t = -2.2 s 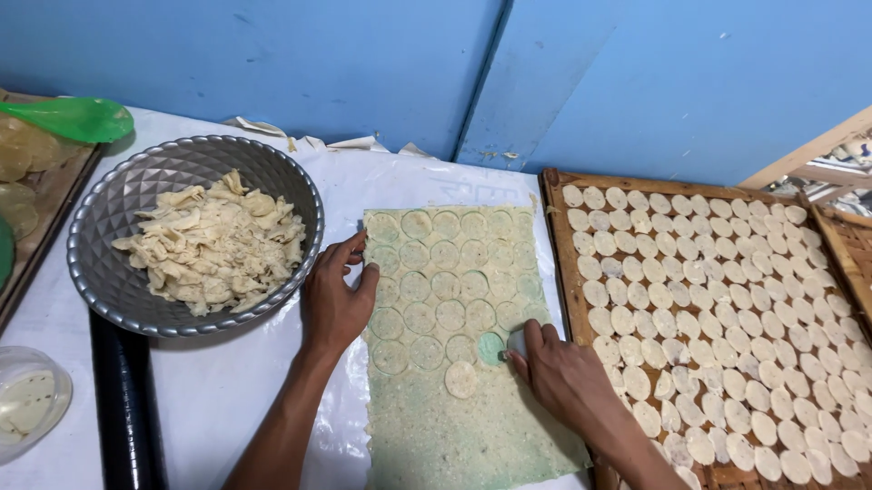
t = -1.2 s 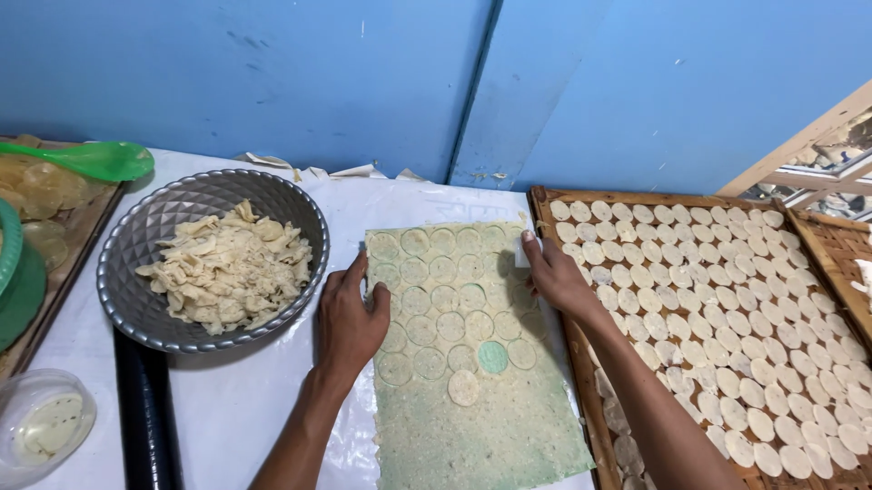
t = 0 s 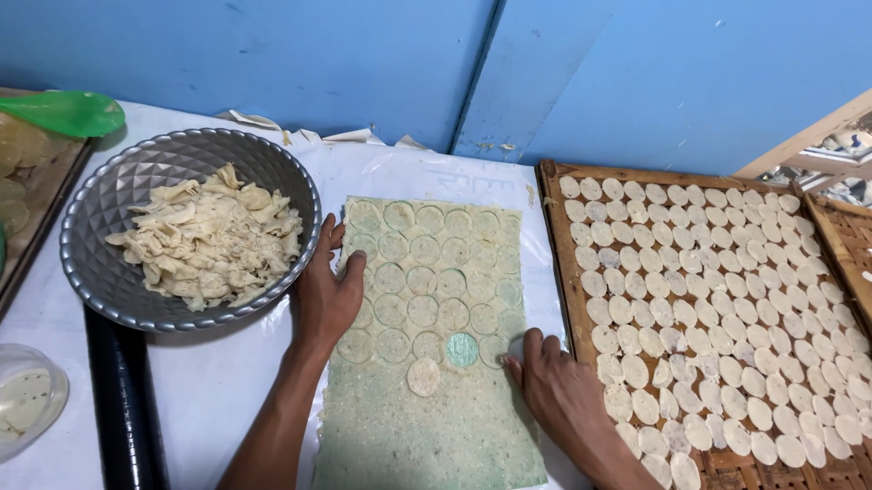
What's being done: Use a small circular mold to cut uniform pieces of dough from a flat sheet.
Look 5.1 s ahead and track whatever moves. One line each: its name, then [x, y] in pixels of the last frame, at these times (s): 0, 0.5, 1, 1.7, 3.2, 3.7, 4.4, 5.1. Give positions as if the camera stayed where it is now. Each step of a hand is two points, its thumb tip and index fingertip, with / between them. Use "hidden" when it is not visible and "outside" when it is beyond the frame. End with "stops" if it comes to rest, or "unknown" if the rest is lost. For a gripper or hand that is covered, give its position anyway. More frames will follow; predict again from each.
small white circular mold: [519, 353] [542, 335] [524, 252] hidden [509, 335] [463, 353] [392, 380] [387, 376]
round dough piece: [424, 377] [424, 377] [424, 377] [424, 377] [475, 341] [488, 323] stops
right hand: [505, 357]/[532, 352] [536, 329]/[551, 342] [543, 230]/[529, 249] [503, 333]/[493, 343] [488, 331]/[498, 325] [510, 302]/[514, 310] [378, 398]/[398, 359] [371, 396]/[391, 368]

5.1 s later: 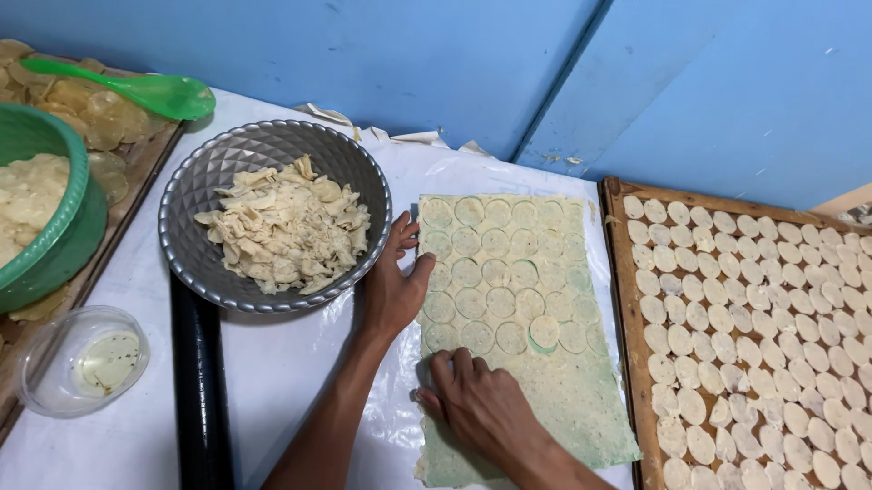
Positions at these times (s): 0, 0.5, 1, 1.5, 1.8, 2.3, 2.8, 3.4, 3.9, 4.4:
small white circular mold: [437, 374] [437, 375] [475, 371] [470, 365] [469, 365] [533, 370] [509, 365] [504, 364] [538, 353] [539, 369]
right hand: [421, 392]/[442, 367] [418, 383]/[444, 370] [464, 386]/[485, 359] [456, 370]/[486, 352] [454, 372]/[484, 357] [525, 376]/[540, 362] [488, 368]/[520, 365] [490, 376]/[512, 360] [533, 359]/[541, 345] [529, 383]/[544, 360]

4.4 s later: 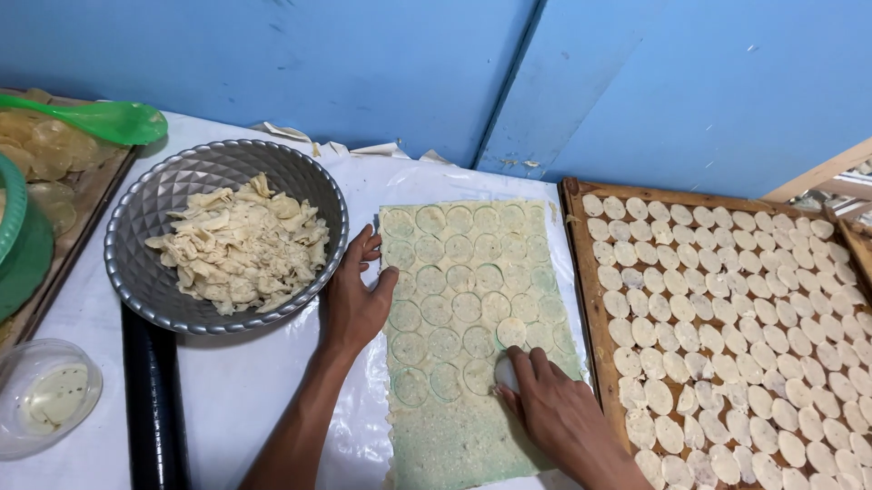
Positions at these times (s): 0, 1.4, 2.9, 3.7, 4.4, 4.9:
small white circular mold: [507, 373] [614, 448] [549, 390] [523, 368] [576, 362] [555, 370]
left hand: [389, 273]/[370, 227] [390, 266]/[370, 225] [375, 245]/[379, 236] stops
right hand: [497, 387]/[512, 364] [606, 450]/[631, 428] [538, 404]/[556, 376] [511, 378]/[533, 369] [570, 372]/[582, 346] [543, 375]/[571, 375]

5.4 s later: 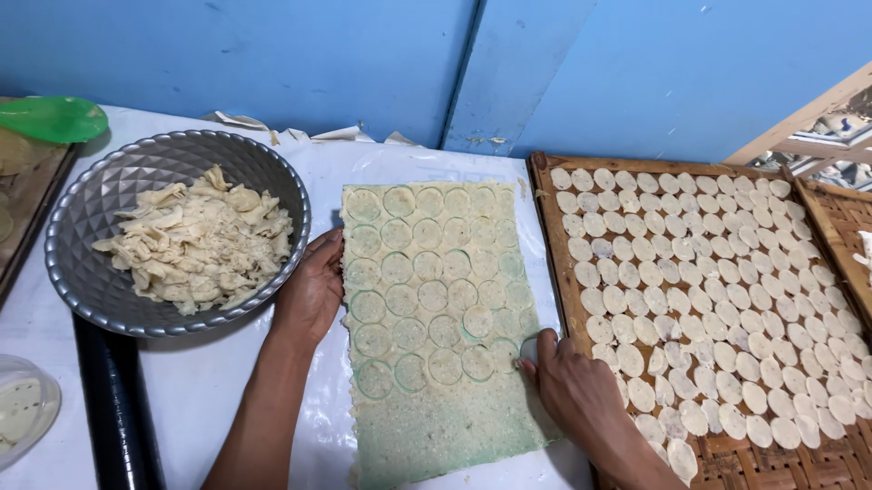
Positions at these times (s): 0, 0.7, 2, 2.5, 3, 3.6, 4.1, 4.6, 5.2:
small white circular mold: [531, 353] [517, 467] [395, 385] [389, 379] [445, 376] [428, 372] [428, 369] [473, 365] [457, 365]
green board with flat dough sheet: [444, 327] [453, 317] [446, 288] stops
right hand: [519, 361]/[548, 354] [518, 454]/[534, 422] [386, 404]/[406, 367] [377, 397]/[405, 367] [436, 396]/[450, 358] [416, 390]/[441, 359] [415, 386]/[442, 360] [466, 383]/[478, 350] [450, 381]/[465, 356]

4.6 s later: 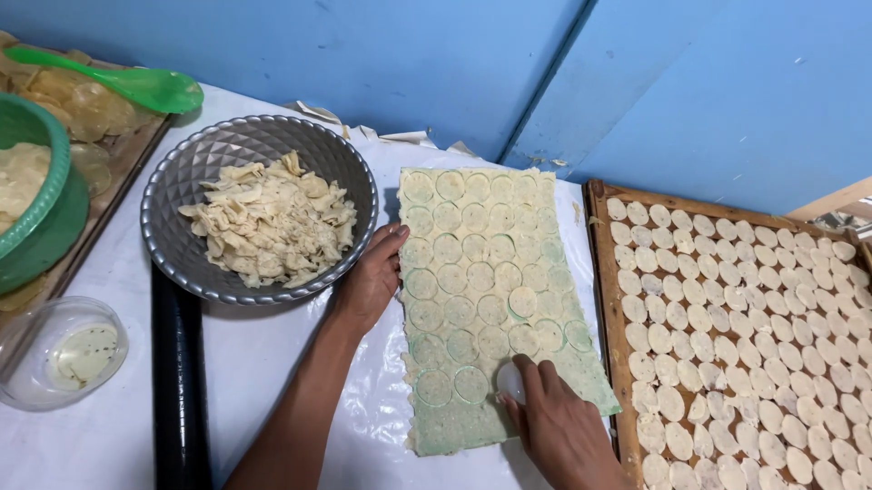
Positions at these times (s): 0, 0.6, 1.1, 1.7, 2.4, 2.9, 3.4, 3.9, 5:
small white circular mold: [511, 381] [493, 378] [492, 371] [549, 384] [533, 370] [531, 363] [569, 364] [558, 368] [573, 378]
right hand: [503, 398]/[516, 367] [486, 394]/[502, 371] [482, 384]/[500, 368] [537, 388]/[553, 380] [521, 384]/[534, 365] [517, 374]/[545, 365] [561, 372]/[575, 355] [549, 378]/[564, 361] [568, 381]/[582, 377]

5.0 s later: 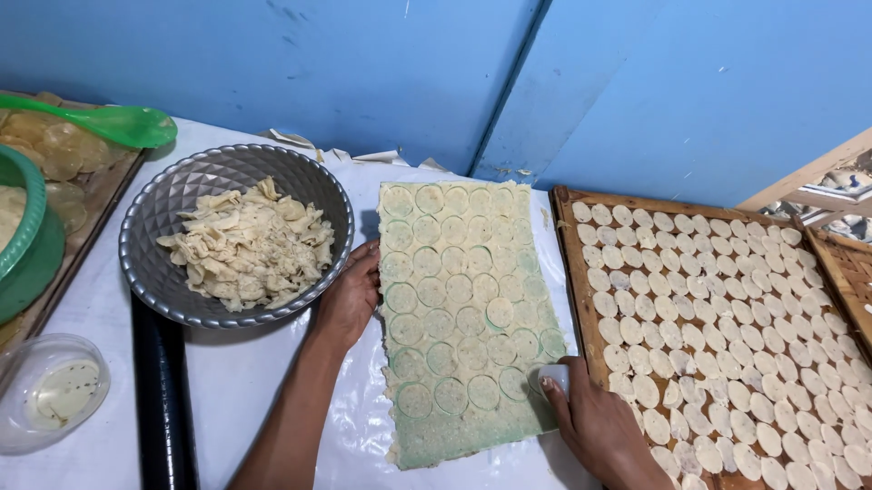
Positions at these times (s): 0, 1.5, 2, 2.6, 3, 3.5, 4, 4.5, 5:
small white circular mold: [553, 380] [552, 385] [587, 370] [555, 365] [550, 365] [568, 396] [553, 398] [566, 403] [528, 399]
green board with flat dough sheet: [470, 316] [471, 317] [467, 311] [455, 306] stops
left hand: [381, 252]/[388, 239] [384, 252]/[386, 243] [379, 248]/[382, 238] [372, 246]/[366, 231] stops
right hand: [548, 383]/[562, 378] [542, 385]/[558, 377] [571, 378]/[590, 359] [542, 375]/[566, 367] [539, 375]/[564, 363] [559, 406]/[579, 391] [543, 411]/[565, 400] [555, 409]/[576, 393] [513, 409]/[542, 391]

